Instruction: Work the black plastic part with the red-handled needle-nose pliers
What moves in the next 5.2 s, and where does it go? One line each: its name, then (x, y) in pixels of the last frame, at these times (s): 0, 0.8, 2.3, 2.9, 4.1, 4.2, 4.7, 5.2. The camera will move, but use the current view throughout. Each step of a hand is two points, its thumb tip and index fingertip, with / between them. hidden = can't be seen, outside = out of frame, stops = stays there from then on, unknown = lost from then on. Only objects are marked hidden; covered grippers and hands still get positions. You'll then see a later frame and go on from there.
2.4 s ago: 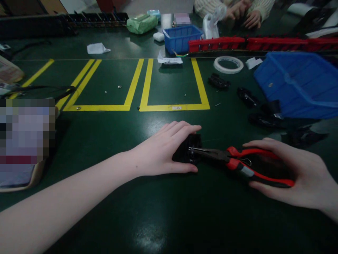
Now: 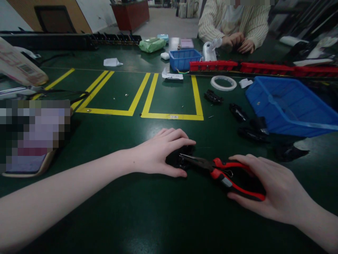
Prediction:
red-handled needle-nose pliers: (220, 170) (220, 169) (219, 163) (219, 160) (232, 167) (228, 170) (232, 168) (228, 171)
left hand: (187, 177)/(197, 145) (187, 178)/(197, 145) (188, 177)/(193, 142) (188, 176)/(195, 136) (188, 175)/(186, 150) (189, 175)/(187, 150) (187, 167)/(188, 151) (188, 171)/(185, 154)
right hand: (231, 188)/(230, 160) (230, 189)/(229, 158) (229, 181)/(226, 146) (220, 178)/(220, 144) (233, 176)/(230, 158) (230, 178)/(226, 159) (233, 177)/(229, 159) (232, 180)/(225, 163)

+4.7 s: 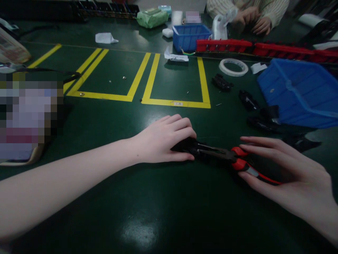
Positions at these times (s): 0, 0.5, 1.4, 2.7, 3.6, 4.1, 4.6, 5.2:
red-handled needle-nose pliers: (241, 159) (237, 162) (238, 161) (236, 161) (238, 162) (241, 163) (246, 150) (245, 150)
black plastic part: (189, 147) (189, 148) (189, 149) (189, 148) (189, 148) (188, 149) (190, 153) (191, 155)
left hand: (193, 157)/(194, 141) (193, 161)/(191, 143) (193, 160)/(193, 144) (192, 160)/(190, 144) (192, 161)/(190, 145) (192, 163)/(190, 145) (194, 174)/(187, 147) (193, 189)/(208, 149)
right hand: (242, 168)/(238, 150) (240, 171)/(234, 153) (240, 171)/(235, 154) (238, 171)/(234, 154) (239, 172)/(237, 155) (242, 172)/(240, 153) (245, 160)/(246, 142) (245, 159)/(243, 139)

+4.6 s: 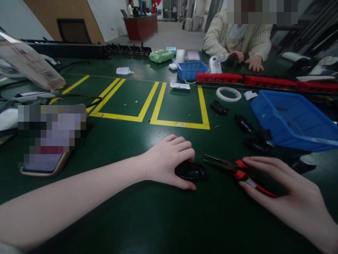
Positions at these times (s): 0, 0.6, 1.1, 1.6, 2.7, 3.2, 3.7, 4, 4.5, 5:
red-handled needle-nose pliers: (243, 171) (242, 171) (240, 167) (247, 171) (254, 177) (217, 147) (223, 153) stops
black plastic part: (192, 171) (193, 173) (193, 177) (191, 175) (190, 174) (187, 163) (187, 162) (187, 162) (188, 163) (189, 164)
left hand: (196, 192)/(189, 165) (195, 207)/(207, 168) (193, 197)/(216, 171) (193, 189)/(209, 168) (194, 200)/(205, 158) (198, 184)/(196, 147) (197, 181)/(195, 148) (198, 180)/(195, 147) (198, 180)/(195, 149) (200, 183)/(195, 148)
right hand: (244, 181)/(243, 162) (244, 179)/(240, 159) (237, 180)/(239, 152) (246, 179)/(254, 160) (249, 175)/(245, 159) (216, 148)/(211, 142) (216, 156)/(217, 146) (218, 147)/(216, 145) (219, 145)/(218, 146) (219, 147)/(219, 148)

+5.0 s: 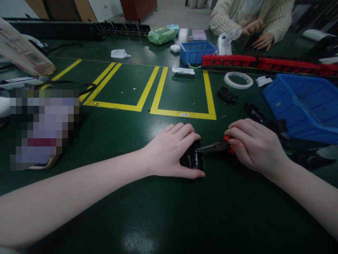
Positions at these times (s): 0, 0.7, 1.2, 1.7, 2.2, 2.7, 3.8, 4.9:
red-handled needle-nose pliers: (229, 145) (233, 151) (231, 152) (230, 152) (232, 153) (230, 159) (231, 159) (240, 144)
black plastic part: (193, 157) (198, 169) (197, 168) (196, 169) (195, 171) (193, 173) (197, 174) (195, 165)
left hand: (204, 177)/(200, 140) (212, 196)/(209, 149) (209, 191)/(203, 153) (208, 191)/(206, 153) (208, 196)/(204, 155) (207, 201)/(200, 160) (206, 196)/(205, 158) (198, 181)/(209, 162)
right hand: (228, 139)/(226, 140) (219, 145)/(226, 146) (226, 145)/(226, 149) (224, 147)/(227, 149) (223, 147)/(227, 149) (224, 155)/(228, 155) (217, 160)/(223, 151) (230, 148)/(236, 138)

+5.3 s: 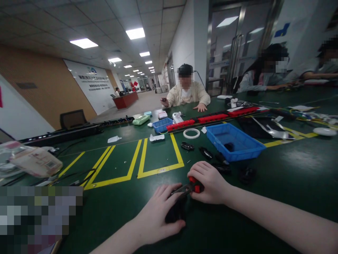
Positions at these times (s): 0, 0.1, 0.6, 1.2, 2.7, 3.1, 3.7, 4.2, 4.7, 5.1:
red-handled needle-nose pliers: (193, 186) (193, 184) (194, 187) (198, 192) (203, 191) (203, 195) (205, 195) stops
black plastic part: (176, 210) (176, 208) (176, 208) (174, 209) (171, 202) (171, 206) stops
left hand: (181, 227)/(188, 193) (181, 228)/(188, 191) (170, 196)/(173, 201) (170, 190)/(175, 194) (179, 222)/(176, 185) (181, 227)/(178, 190) (182, 225)/(178, 189) (182, 227)/(179, 191) stops
right hand: (192, 189)/(189, 180) (192, 187)/(190, 179) (187, 189)/(188, 179) (203, 197)/(194, 180) (205, 198)/(196, 179) (207, 201)/(196, 184) (207, 203)/(200, 188) (208, 206)/(201, 190) stops

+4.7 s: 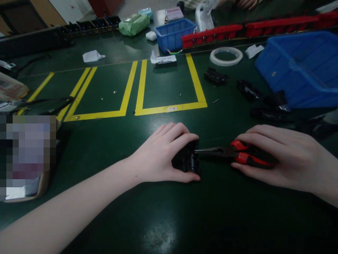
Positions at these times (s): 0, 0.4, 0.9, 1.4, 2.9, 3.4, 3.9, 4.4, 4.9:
red-handled needle-nose pliers: (242, 152) (243, 150) (243, 151) (245, 146) (239, 151) stops
right hand: (237, 161)/(236, 142) (239, 160)/(236, 144) (240, 160)/(237, 144) (240, 157)/(240, 134) (237, 160)/(237, 140) (239, 157)/(241, 137) (236, 159)/(238, 139) stops

